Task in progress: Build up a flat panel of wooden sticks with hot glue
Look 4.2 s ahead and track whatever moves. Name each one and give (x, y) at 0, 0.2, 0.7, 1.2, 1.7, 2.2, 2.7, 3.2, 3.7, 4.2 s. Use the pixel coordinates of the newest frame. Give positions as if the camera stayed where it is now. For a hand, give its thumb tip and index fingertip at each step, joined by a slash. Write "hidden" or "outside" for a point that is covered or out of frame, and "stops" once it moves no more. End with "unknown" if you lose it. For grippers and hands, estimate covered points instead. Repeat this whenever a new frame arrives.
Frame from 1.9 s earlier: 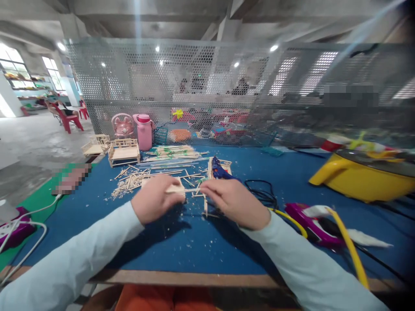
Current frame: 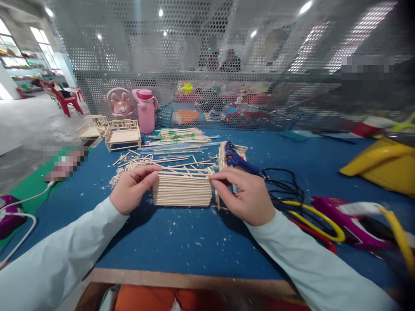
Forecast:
flat panel of wooden sticks: (183, 189) (182, 190) (183, 189) (182, 189) (182, 188) (183, 188) (182, 188) (177, 198) (177, 204) (177, 204)
blue hot glue gun: (236, 158) (236, 158) (235, 157) (233, 158) (260, 146) (230, 161) (231, 167) (239, 157) (232, 162) (235, 177)
thin wooden stick: (184, 175) (184, 175) (184, 175) (185, 175) (185, 175) (186, 175) (185, 174) (179, 182) (174, 188) hidden
left hand: (160, 174)/(162, 171) (162, 173)/(162, 171) (161, 173)/(161, 171) (156, 177)/(160, 170) (158, 178)/(162, 171) (158, 177)/(163, 172) (159, 178)/(163, 173) (163, 173)/(156, 176) (157, 173)/(151, 182) unknown
right hand: (215, 180)/(210, 182) (217, 180)/(212, 183) (250, 162)/(241, 155) (237, 166)/(232, 155) (240, 152)/(239, 155) (214, 172)/(219, 174) (212, 176)/(213, 173) (219, 164)/(219, 163) (220, 172)/(221, 175) (237, 178)/(244, 193)

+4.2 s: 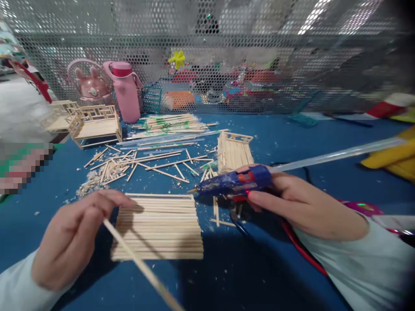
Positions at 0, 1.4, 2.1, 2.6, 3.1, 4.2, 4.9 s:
blue hot glue gun: (239, 182) (231, 178) (149, 171) (146, 174) hidden (231, 153) (231, 153)
thin wooden stick: hidden (148, 288) (144, 286) (145, 288) (158, 298) (170, 222) (181, 175)
right hand: (244, 191)/(251, 208) (238, 180)/(235, 187) (156, 172)/(163, 179) (153, 173)/(162, 179) unknown

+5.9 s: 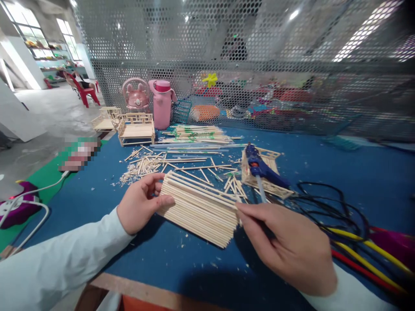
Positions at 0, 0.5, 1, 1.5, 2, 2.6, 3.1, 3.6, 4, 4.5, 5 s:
flat panel of wooden sticks: (198, 210) (197, 210) (197, 209) (196, 208) (200, 211) (196, 213) (196, 212) (194, 215) (195, 225) stops
thin wooden stick: hidden hidden hidden hidden hidden hidden hidden hidden hidden (191, 175) (205, 194)
left hand: (177, 199)/(171, 180) (177, 199)/(171, 179) (175, 197)/(169, 180) (174, 196)/(166, 180) (174, 192)/(167, 182) (166, 189)/(170, 184) (167, 189)/(171, 184) (166, 190)/(164, 173) (155, 169)/(154, 166) (179, 168)/(176, 170) (169, 187)/(169, 183)
right hand: (243, 215)/(233, 210) (238, 214)/(228, 207) (237, 215)/(247, 208) (244, 204)/(249, 203) (231, 207)/(246, 197) (228, 209)/(245, 200) (228, 208)/(241, 198) (222, 217)/(237, 242) (227, 217)/(261, 244) (235, 206)/(234, 212) (247, 203)/(238, 199)

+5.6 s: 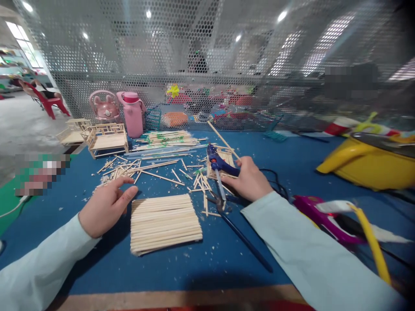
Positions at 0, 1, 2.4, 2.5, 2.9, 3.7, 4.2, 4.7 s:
flat panel of wooden sticks: (165, 223) (168, 205) (167, 204) (167, 204) (166, 204) (165, 203) (166, 206) (167, 207)
thin wooden stick: (223, 141) (182, 181) (177, 189) (177, 190) (176, 189) (175, 189) (171, 191) (171, 190)
left hand: (139, 186)/(135, 185) (147, 206)/(142, 180) (147, 206)/(142, 178) (148, 206)/(142, 178) (148, 205)/(142, 178) (147, 206)/(142, 177) (142, 193)/(146, 184) (142, 187)/(144, 186)
right hand: (221, 176)/(236, 168) (219, 186)/(214, 186) (213, 196)/(206, 195) (213, 195)/(206, 195) (212, 193)/(206, 194) (210, 195)/(204, 195) (210, 196)/(203, 198) (205, 195)/(201, 196)

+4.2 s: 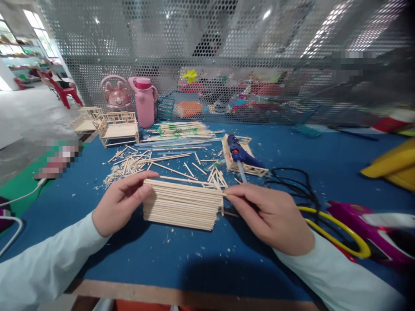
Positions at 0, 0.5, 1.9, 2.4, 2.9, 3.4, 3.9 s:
flat panel of wooden sticks: (182, 205) (187, 208) (170, 247) stops
thin wooden stick: (185, 187) (186, 185) (200, 175) (220, 184) (257, 201) (259, 198) (184, 141)
blue-handled cutting pliers: hidden hidden hidden (258, 235) (318, 179) (251, 141) (212, 161)
left hand: (154, 187)/(158, 177) (154, 180)/(155, 180) (198, 181)/(198, 183) (184, 171)/(187, 170) (216, 204)/(219, 204) (240, 203)/(232, 218) (177, 148)/(182, 154)
right hand: (231, 195)/(222, 197) (226, 195)/(220, 195) (204, 180)/(199, 182) (269, 218)/(280, 234) (333, 210)/(321, 223) (247, 193)/(208, 150) (221, 187)/(203, 151)

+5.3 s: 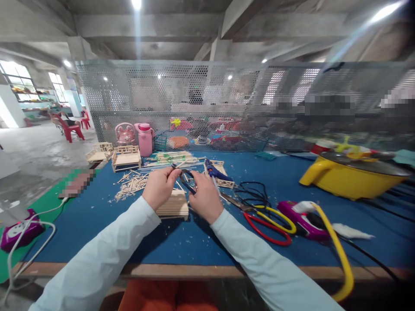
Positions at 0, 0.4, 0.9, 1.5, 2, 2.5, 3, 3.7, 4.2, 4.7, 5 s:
flat panel of wooden sticks: (172, 206) (172, 206) (172, 206) (172, 206) (168, 203) (176, 198) (174, 199) (177, 199) stops
thin wooden stick: hidden hidden hidden (184, 187) (174, 201) (177, 187) (175, 189) (179, 189) (178, 189) hidden hidden
blue-handled cutting pliers: (186, 180) (205, 187) (220, 208) hidden hidden hidden hidden hidden hidden hidden hidden
left hand: (178, 169)/(173, 183) (152, 159)/(161, 159) (159, 186)/(168, 182) (174, 184)/(180, 173) (158, 193)/(155, 193) (165, 194)/(161, 185) (163, 192)/(161, 186) (159, 186)/(160, 186) (160, 186)/(160, 186) (155, 181)/(160, 185) (158, 185)/(159, 185)
right hand: (191, 191)/(185, 174) (202, 195)/(201, 187) (218, 215)/(225, 205) (192, 189)/(188, 192) (193, 190)/(191, 196) (199, 188)/(194, 188) stops

